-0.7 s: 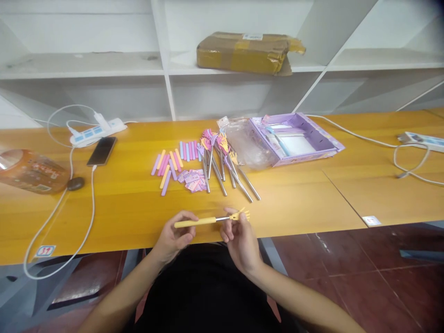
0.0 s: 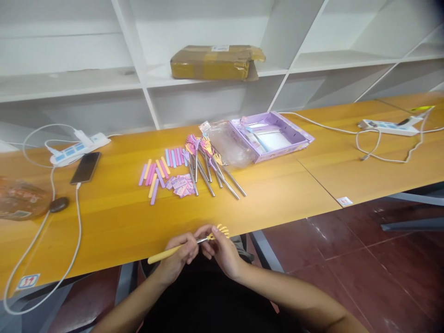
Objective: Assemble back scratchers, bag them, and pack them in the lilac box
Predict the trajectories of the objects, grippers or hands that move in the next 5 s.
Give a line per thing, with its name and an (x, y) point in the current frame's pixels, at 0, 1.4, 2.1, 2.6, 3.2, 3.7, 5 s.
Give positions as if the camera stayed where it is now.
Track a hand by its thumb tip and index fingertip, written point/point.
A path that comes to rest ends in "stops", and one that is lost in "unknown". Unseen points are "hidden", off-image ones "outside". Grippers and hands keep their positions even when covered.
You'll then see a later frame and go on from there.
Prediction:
yellow-handled telescopic back scratcher: (190, 244) (206, 223) (202, 238) (204, 234) (205, 236) (211, 228) (196, 227)
left hand: (194, 241)/(192, 256) (95, 231)/(98, 243) (176, 239)/(177, 249) (187, 232)/(188, 239) (203, 248)/(201, 237) (161, 229)/(151, 241) unknown
right hand: (212, 226)/(195, 239) (297, 199)/(303, 198) (226, 216)/(231, 230) (216, 219)/(222, 232) (214, 219)/(221, 233) (258, 204)/(267, 219) (209, 208)/(212, 220)

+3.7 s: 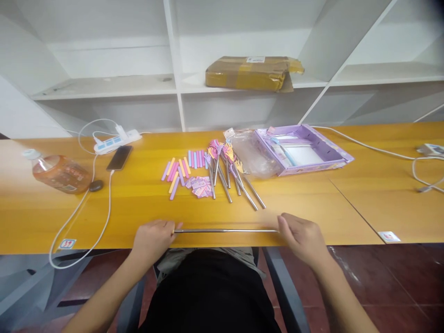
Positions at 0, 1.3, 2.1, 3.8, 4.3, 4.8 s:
yellow-handled telescopic back scratcher: (225, 231) (211, 228) (205, 225) (233, 226) (228, 220) (208, 229)
right hand: (279, 217)/(286, 235) (226, 212)/(227, 224) (214, 217)/(216, 227) unknown

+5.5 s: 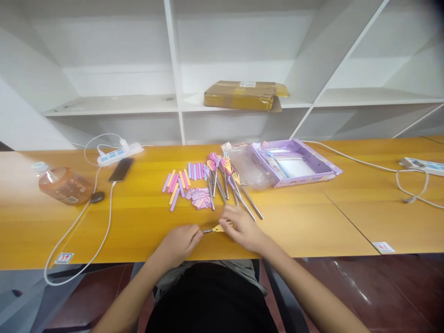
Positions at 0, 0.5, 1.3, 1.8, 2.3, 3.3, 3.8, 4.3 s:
yellow-handled telescopic back scratcher: (203, 232) (200, 222) (201, 224) (203, 218) (195, 211) (236, 224) (223, 229) (222, 229)
clear plastic bag: hidden hidden (252, 172) (248, 169) (196, 229) (176, 219) (171, 215) (184, 217)
left hand: (201, 231)/(197, 240) (196, 224)/(196, 229) (197, 225)/(197, 228) (194, 224)/(205, 222) (200, 231)/(205, 226) (178, 212)/(173, 221) (181, 210)/(179, 218) (190, 216)/(189, 220)
right hand: (220, 217)/(224, 226) (243, 178)/(247, 172) (250, 173)/(248, 170) (264, 173)/(256, 166) (220, 241)/(216, 224) (234, 224)/(229, 236) (224, 230)/(222, 230) (223, 230)/(222, 230)

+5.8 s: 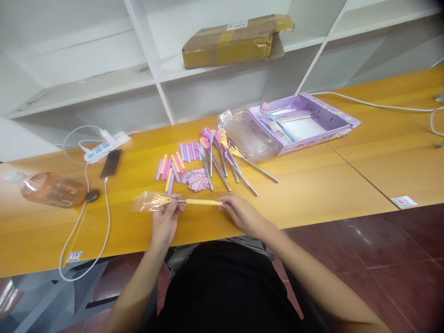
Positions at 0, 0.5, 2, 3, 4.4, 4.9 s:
yellow-handled telescopic back scratcher: (187, 202) (178, 208) (182, 204) (181, 210) (198, 202) (199, 221)
clear plastic bag: (175, 202) (168, 204) (174, 199) (171, 205) (194, 194) (199, 221)
left hand: (176, 199)/(176, 199) (207, 218)/(205, 218) (209, 227)/(211, 230) (211, 228)/(213, 229) (208, 225)/(213, 229) (199, 211)/(186, 194)
right hand: (223, 205)/(216, 203) (213, 222)/(215, 214) (211, 228)/(212, 227) (208, 228)/(217, 226) (212, 225)/(215, 233) (213, 236)/(225, 241)

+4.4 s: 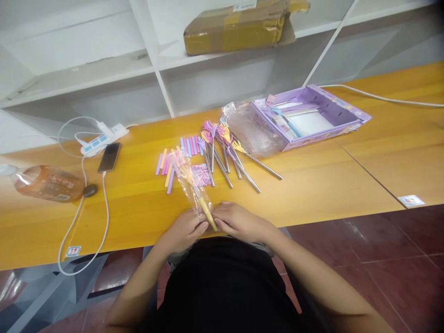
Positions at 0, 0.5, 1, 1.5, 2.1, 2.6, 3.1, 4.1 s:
yellow-handled telescopic back scratcher: (199, 198) (200, 217) (204, 237) (203, 240) (206, 241) (205, 239) (205, 237) hidden
clear plastic bag: (195, 190) (200, 217) (204, 233) (203, 238) (205, 235) (205, 236) (204, 234) hidden
small purple label card: hidden hidden hidden hidden (198, 175) (203, 173) (197, 197) (194, 178)
left hand: (209, 221)/(213, 225) (200, 207)/(186, 189) (196, 205)/(194, 205) (195, 204)/(180, 203) (197, 204)/(185, 196) (197, 204)/(189, 191) (195, 204)/(188, 190) unknown
right hand: (213, 222)/(215, 230) (214, 233)/(226, 238) (195, 189)/(190, 174) (192, 179)/(193, 173) (197, 180)/(196, 171) (200, 173)/(202, 173) (200, 196)/(194, 198) (198, 181)/(202, 178)

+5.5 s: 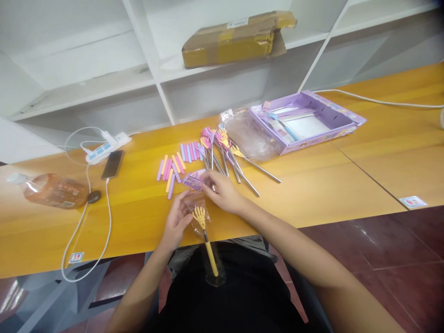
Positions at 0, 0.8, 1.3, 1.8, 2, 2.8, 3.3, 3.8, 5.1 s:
small purple label card: (194, 182) (194, 182) (194, 184) (195, 187) (196, 185) (195, 192) (196, 196) (196, 200) (202, 199)
left hand: (193, 213)/(190, 191) (190, 221)/(189, 190) (189, 223)/(187, 191) (185, 224)/(187, 191) (185, 222)/(188, 191) (179, 221)/(187, 190) (184, 223)/(189, 189) unknown
right hand: (199, 184)/(201, 185) (201, 182)/(198, 180) (203, 182)/(199, 181) (204, 183)/(198, 182) (206, 182)/(198, 181) (205, 189)/(196, 187) (202, 191)/(194, 190) (202, 193)/(190, 194) (201, 190)/(199, 187)

